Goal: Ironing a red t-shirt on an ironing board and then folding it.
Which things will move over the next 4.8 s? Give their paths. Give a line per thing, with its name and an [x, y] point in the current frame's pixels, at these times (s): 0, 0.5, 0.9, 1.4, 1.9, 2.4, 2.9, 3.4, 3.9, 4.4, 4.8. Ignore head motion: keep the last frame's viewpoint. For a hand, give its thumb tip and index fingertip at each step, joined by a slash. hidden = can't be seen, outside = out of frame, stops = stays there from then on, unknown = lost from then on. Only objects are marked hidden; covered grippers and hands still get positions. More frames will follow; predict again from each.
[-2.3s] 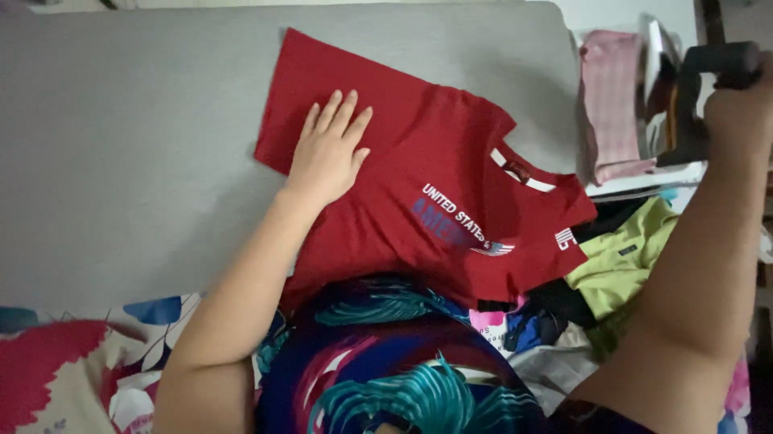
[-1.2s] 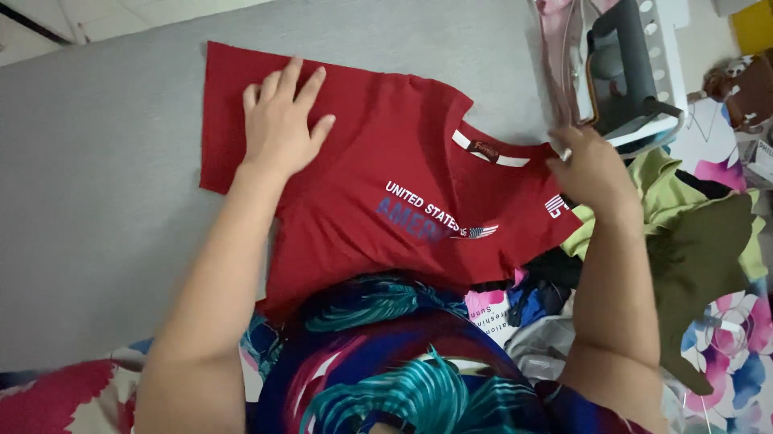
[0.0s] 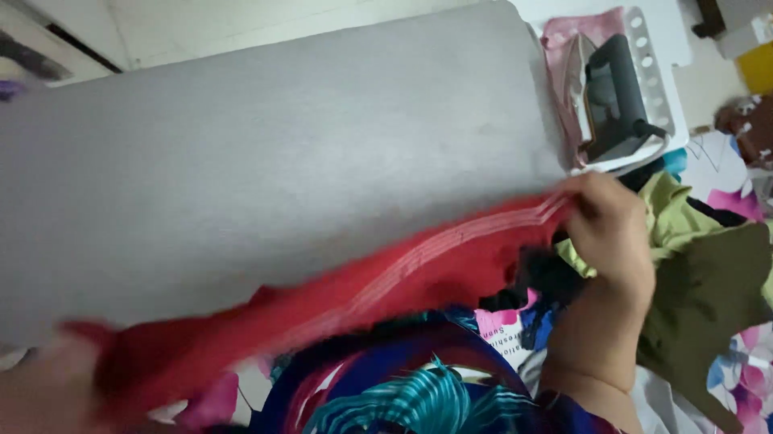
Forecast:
red t-shirt: [350, 301] [306, 337] [365, 288] [349, 287] outside [278, 68] [311, 115] [313, 114] [284, 93] [303, 150] [300, 153]
right hand: [575, 207]/[556, 194] [492, 273]/[470, 236] [447, 277]/[439, 250] [458, 241]/[461, 244] outside [473, 33]/[468, 25] [476, 154]/[458, 149] [493, 107]/[505, 90] [512, 38]/[505, 24] [524, 159]/[527, 149] [466, 169]/[473, 146]

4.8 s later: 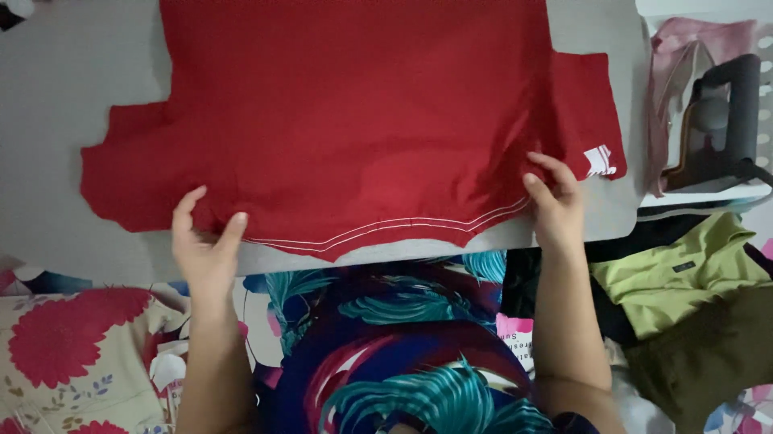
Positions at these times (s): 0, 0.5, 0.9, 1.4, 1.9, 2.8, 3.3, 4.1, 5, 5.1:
left hand: [237, 213]/[197, 189] [238, 234]/[216, 207] [261, 264]/[235, 233] [250, 249]/[220, 223] [277, 225]/[252, 195] [400, 247]/[412, 210] [306, 170]/[273, 125] [168, 94]/[162, 82] [359, 203]/[352, 150] [357, 216]/[352, 166]
right hand: [530, 172]/[545, 149] [535, 197]/[554, 170] [524, 227]/[541, 195] [511, 232]/[527, 200] [623, 153]/[631, 152] [471, 143]/[476, 104] [457, 146]/[492, 100] [459, 143]/[490, 99] [418, 200]/[429, 142] [432, 202]/[447, 148]

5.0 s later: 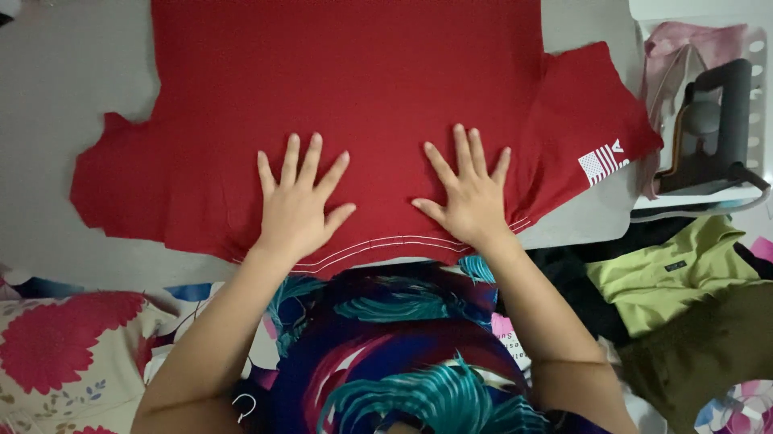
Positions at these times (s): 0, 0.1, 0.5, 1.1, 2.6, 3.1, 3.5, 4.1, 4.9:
red t-shirt: [356, 121] [356, 121] [356, 121] [356, 121] [356, 121] [356, 121] [421, 128] [416, 134] [408, 122]
grey clothes iron: [700, 123] [700, 123] [700, 123] [700, 123] [560, 72] [290, 171] [271, 181] [256, 180] [255, 163]
left hand: [354, 208]/[346, 154] [352, 221]/[347, 171] [265, 229]/[250, 191] [315, 255]/[330, 209] [153, 221]/[172, 210] [163, 220]/[170, 215] [212, 214]/[202, 217] [198, 219]/[198, 225] [200, 216]/[198, 225]
right hand: [414, 204]/[425, 145] [427, 206]/[442, 152] [502, 209]/[511, 168] [489, 215]/[489, 177] [559, 115]/[575, 82] [288, 209]/[263, 185] [228, 232]/[267, 202] [203, 216]/[250, 195] [202, 198]/[250, 171]

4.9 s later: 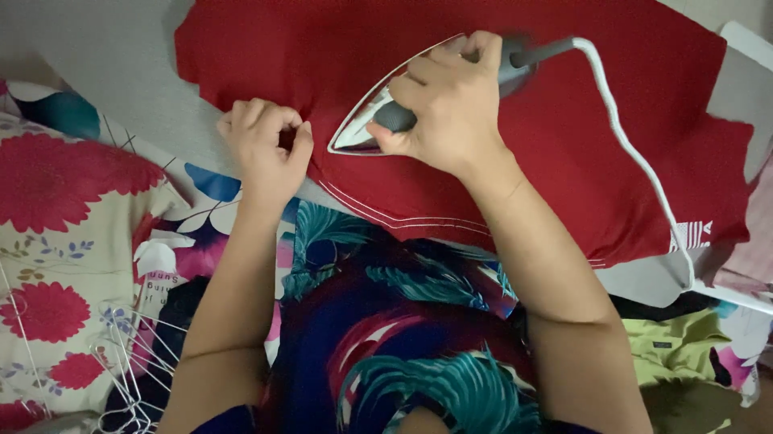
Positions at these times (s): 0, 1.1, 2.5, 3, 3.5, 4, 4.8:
red t-shirt: [513, 115] [504, 112] [502, 112] [503, 116] [414, 97] [430, 93] [424, 84]
grey clothes iron: [429, 96] [419, 110] [415, 96] [425, 101] [481, 111] [482, 141] [453, 141]
right hand: [363, 109]/[410, 102] [354, 133]/[400, 127] [353, 115]/[386, 115] [367, 124]/[396, 130] [427, 140]/[459, 143] [439, 172]/[472, 181] [404, 161]/[438, 176]

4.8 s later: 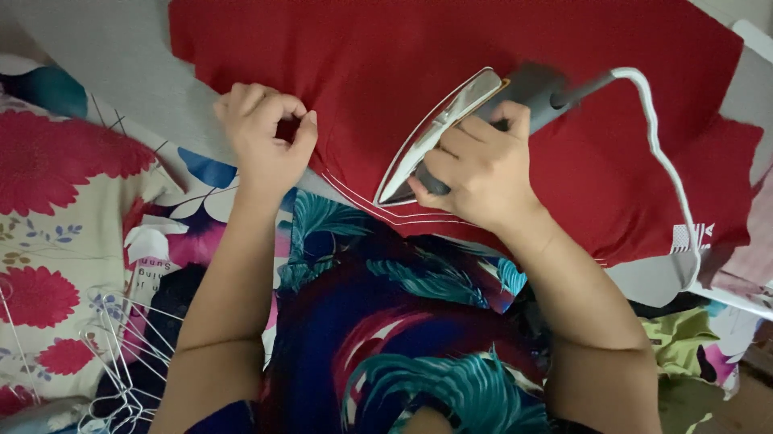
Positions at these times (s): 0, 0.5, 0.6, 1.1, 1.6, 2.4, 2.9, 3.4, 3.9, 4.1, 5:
red t-shirt: [435, 72] [436, 63] [438, 60] [437, 63] [440, 53] [424, 53] [509, 128] [517, 127] [509, 123] [509, 122] [461, 106]
grey clothes iron: [465, 135] [447, 126] [450, 126] [446, 125] [433, 124] [429, 115] [430, 113] [435, 118] [430, 106] [427, 103] [427, 176]
left hand: [309, 111]/[303, 121] [310, 112]/[301, 120] [316, 125]/[302, 135] [324, 164]/[317, 164] [316, 164]/[314, 167] [313, 164]/[313, 168] [313, 167]/[314, 164] [313, 165]/[314, 163] [312, 166]/[314, 163] [313, 165]/[315, 163] [310, 158]/[313, 166]
right hand: [412, 155]/[446, 171] [389, 141]/[426, 161] [388, 144]/[426, 160] [382, 141]/[422, 158] [373, 135]/[407, 152] [369, 132]/[397, 141] [371, 129]/[405, 143] [381, 143]/[409, 154] [367, 118]/[398, 135] [367, 119]/[394, 131] [368, 171]/[401, 174]

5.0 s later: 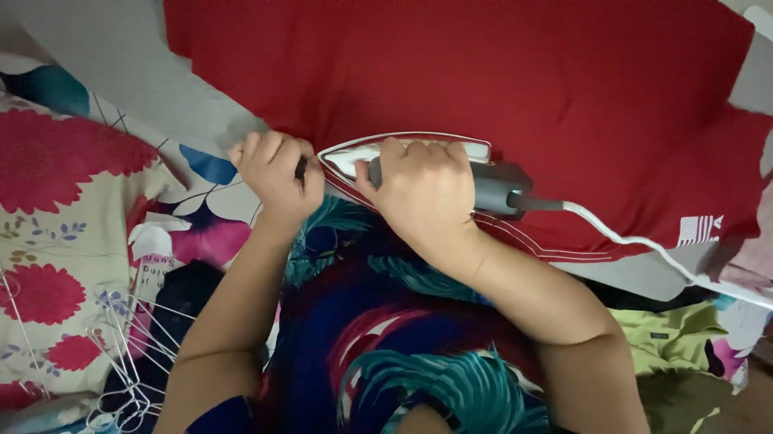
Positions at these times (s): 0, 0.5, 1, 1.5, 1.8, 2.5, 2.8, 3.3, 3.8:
grey clothes iron: [425, 169] [427, 170] [433, 175] [431, 173] [435, 175] [437, 173] [453, 168] [435, 164] [432, 158]
left hand: [308, 153]/[311, 161] [307, 153]/[307, 161] [280, 131]/[279, 122] [283, 117]/[294, 116] [276, 117]/[294, 119] [269, 121]/[294, 124] [269, 121]/[295, 127] [308, 120]/[302, 136] [314, 122]/[309, 130]
right hand: [365, 165]/[399, 167] [368, 168]/[399, 169] [372, 171]/[405, 172] [373, 169]/[402, 169] [378, 169]/[410, 172] [383, 164]/[417, 170] [398, 150]/[437, 159] [380, 164]/[412, 165] [372, 149]/[411, 162]

